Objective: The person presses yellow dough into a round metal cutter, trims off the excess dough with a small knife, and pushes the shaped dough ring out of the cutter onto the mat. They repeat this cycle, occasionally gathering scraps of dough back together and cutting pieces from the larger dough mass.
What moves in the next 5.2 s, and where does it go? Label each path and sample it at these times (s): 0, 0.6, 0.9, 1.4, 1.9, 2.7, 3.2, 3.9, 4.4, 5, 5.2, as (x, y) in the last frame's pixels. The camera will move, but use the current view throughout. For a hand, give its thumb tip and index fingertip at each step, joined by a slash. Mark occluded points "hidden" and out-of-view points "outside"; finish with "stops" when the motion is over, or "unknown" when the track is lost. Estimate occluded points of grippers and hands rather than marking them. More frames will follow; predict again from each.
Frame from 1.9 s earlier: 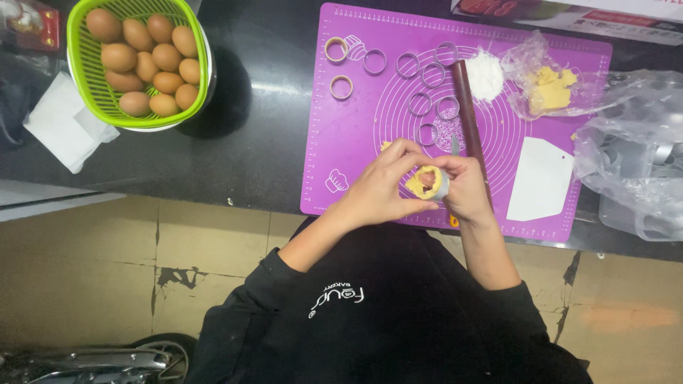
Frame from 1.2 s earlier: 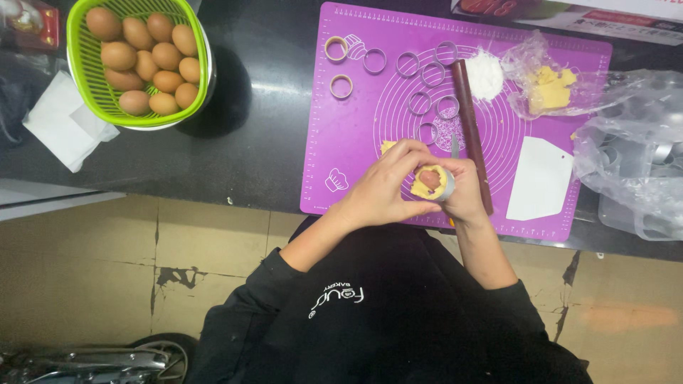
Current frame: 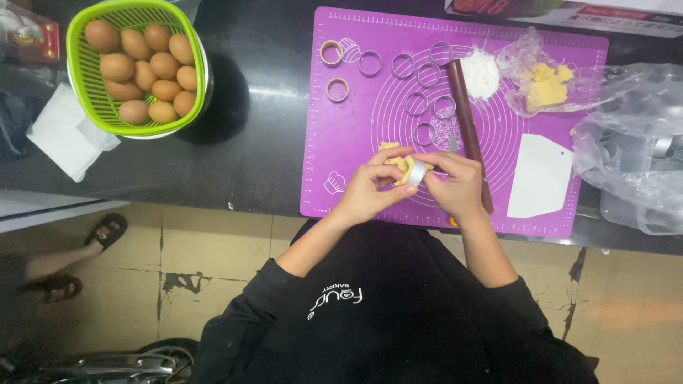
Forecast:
round metal cutter lined with yellow dough: (415, 173) (409, 171) (408, 172) (409, 167) (410, 170) (406, 172) (360, 151) (363, 144) (368, 148) (374, 151) (372, 153)
small knife with orange handle: (452, 147) (452, 147) (452, 147) (452, 147) (452, 147) (452, 147) (451, 182) (405, 170) (410, 171) (418, 176) (415, 180)
left hand: (412, 190)/(408, 183) (408, 186)/(405, 185) (407, 184)/(411, 174) (407, 183)/(408, 177) (407, 183)/(402, 182) (402, 179)/(402, 177) (364, 164)/(357, 138) (368, 164)/(361, 129) (364, 151)/(369, 131) (374, 161)/(380, 136) (369, 155)/(383, 141)
right hand: (424, 168)/(419, 151) (421, 170)/(413, 154) (417, 170)/(412, 154) (411, 166)/(410, 148) (415, 169)/(412, 149) (409, 169)/(406, 153) (443, 192)/(458, 174) (412, 189)/(408, 167) (416, 192)/(412, 172) (425, 192)/(419, 172) (423, 194)/(417, 174)

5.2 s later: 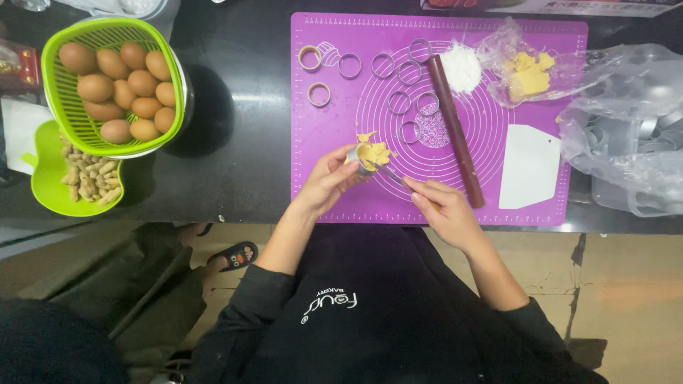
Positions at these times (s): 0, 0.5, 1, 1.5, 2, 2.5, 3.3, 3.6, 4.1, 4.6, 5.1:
round metal cutter lined with yellow dough: (360, 159) (362, 156) (366, 163) (352, 147) (355, 145) (350, 145) (351, 144) (353, 145) (360, 142) (358, 145) (355, 156)
small knife with orange handle: (406, 182) (406, 178) (408, 180) (407, 172) (399, 180) (397, 177) (398, 177) (399, 175) (394, 173) (401, 173) (395, 189)
left hand: (356, 161)/(370, 146) (350, 148)/(365, 138) (356, 153)/(373, 150) (331, 137)/(353, 140) (361, 163)/(348, 133) (360, 163)/(344, 132) (346, 146)/(348, 125) (355, 160)/(353, 130) (357, 142)/(362, 124) (360, 156)/(362, 129) (345, 154)/(358, 138)

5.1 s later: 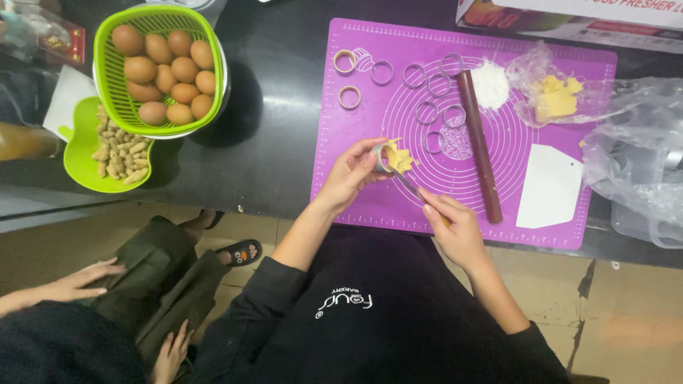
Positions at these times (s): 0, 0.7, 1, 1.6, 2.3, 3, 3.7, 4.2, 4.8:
round metal cutter lined with yellow dough: (382, 158) (374, 173) (380, 166) (401, 174) (401, 178) (400, 184) (403, 186) (399, 183) (392, 179)
small knife with orange handle: (417, 193) (424, 181) (426, 185) stops
left hand: (373, 154)/(386, 141) (361, 155)/(379, 161) (362, 157)/(383, 159) (376, 165)/(391, 172) (386, 179)/(408, 181) (384, 184)/(398, 189) (386, 185)/(395, 193) (381, 182)/(400, 182) (368, 172)/(386, 178)
right hand: (426, 207)/(423, 187) (428, 193)/(428, 176) (406, 194)/(424, 160) (393, 191)/(417, 143) (389, 197)/(419, 144) (386, 201)/(418, 155) (388, 199)/(415, 157) (385, 199)/(412, 157) (382, 191)/(399, 154)

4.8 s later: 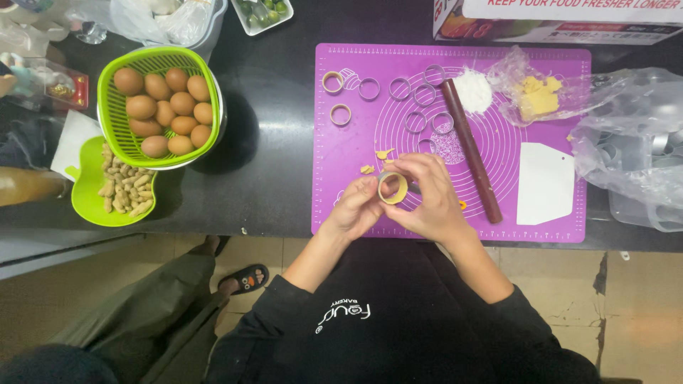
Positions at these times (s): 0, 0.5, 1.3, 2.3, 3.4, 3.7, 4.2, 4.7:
round metal cutter lined with yellow dough: (392, 188) (392, 188) (394, 190) (397, 188) (396, 195) (362, 172) (359, 162) (347, 161)
small knife with orange handle: (418, 190) (418, 190) (418, 190) (418, 190) (418, 190) (421, 193) (410, 190) (418, 204)
left hand: (368, 183)/(386, 188) (370, 180)/(387, 188) (375, 186)/(389, 192) (379, 183)/(395, 187) (381, 187)/(395, 194) (352, 167)/(359, 158) (359, 176)/(352, 146) (339, 165)/(344, 146)
right hand: (383, 200)/(395, 163) (382, 202)/(397, 166) (384, 203)/(399, 168) (387, 202)/(402, 163) (395, 218)/(411, 166) (426, 206)/(429, 185) (415, 207)/(412, 184) (420, 198)/(409, 199)

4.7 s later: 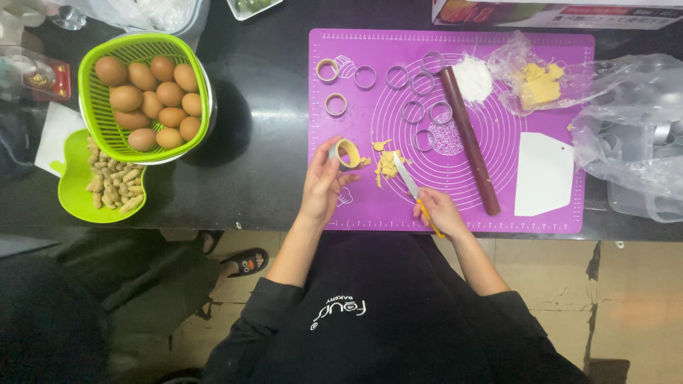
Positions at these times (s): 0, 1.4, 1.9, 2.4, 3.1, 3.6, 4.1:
round metal cutter lined with yellow dough: (345, 154) (360, 158) stops
small knife with orange handle: (417, 196) (407, 193) (410, 187) (406, 186) stops
left hand: (337, 158)/(341, 138) (361, 177)/(355, 141) (358, 172)/(355, 139) (353, 163)/(356, 134) (357, 172)/(353, 135) (355, 170)/(352, 138) (361, 176)/(354, 136)
right hand: (419, 190)/(408, 191) (415, 205)/(409, 188) (415, 201)/(409, 184) (414, 199)/(408, 182) (415, 201)/(409, 184) (411, 201)/(407, 184) (409, 203)/(403, 185)

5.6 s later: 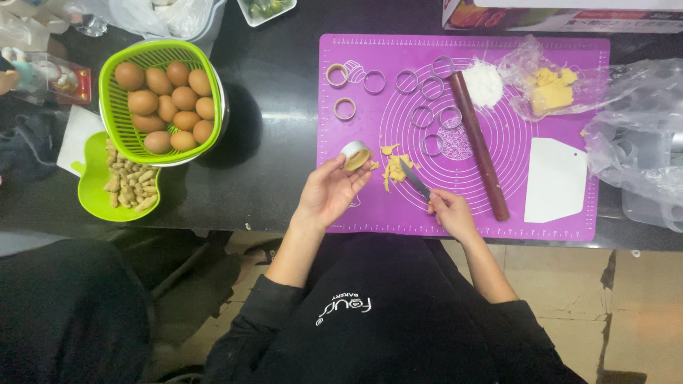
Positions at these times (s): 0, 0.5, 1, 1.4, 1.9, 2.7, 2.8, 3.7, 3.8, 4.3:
round metal cutter lined with yellow dough: (355, 156) (356, 154) (369, 163) (363, 163) (367, 167) (369, 170) (370, 168) (371, 174) stops
small knife with orange handle: (427, 193) (436, 186) (408, 196) (413, 192) (415, 193) (417, 196) (415, 201) (421, 195) (421, 200) (422, 202)
left hand: (340, 155)/(361, 149) (353, 167)/(355, 138) (373, 183)/(361, 154) (369, 185)/(358, 144) (366, 185)/(361, 147) (370, 190)/(368, 149) (370, 188)/(370, 150) (369, 190)/(375, 152) (370, 188)/(375, 152) (363, 177)/(374, 154)
right hand: (430, 191)/(422, 191) (437, 189)/(430, 179) (415, 213)/(410, 194) (421, 213)/(415, 194) (421, 214)/(416, 194) (423, 215)/(418, 195) (424, 216)/(417, 197) (429, 215)/(423, 194) stops

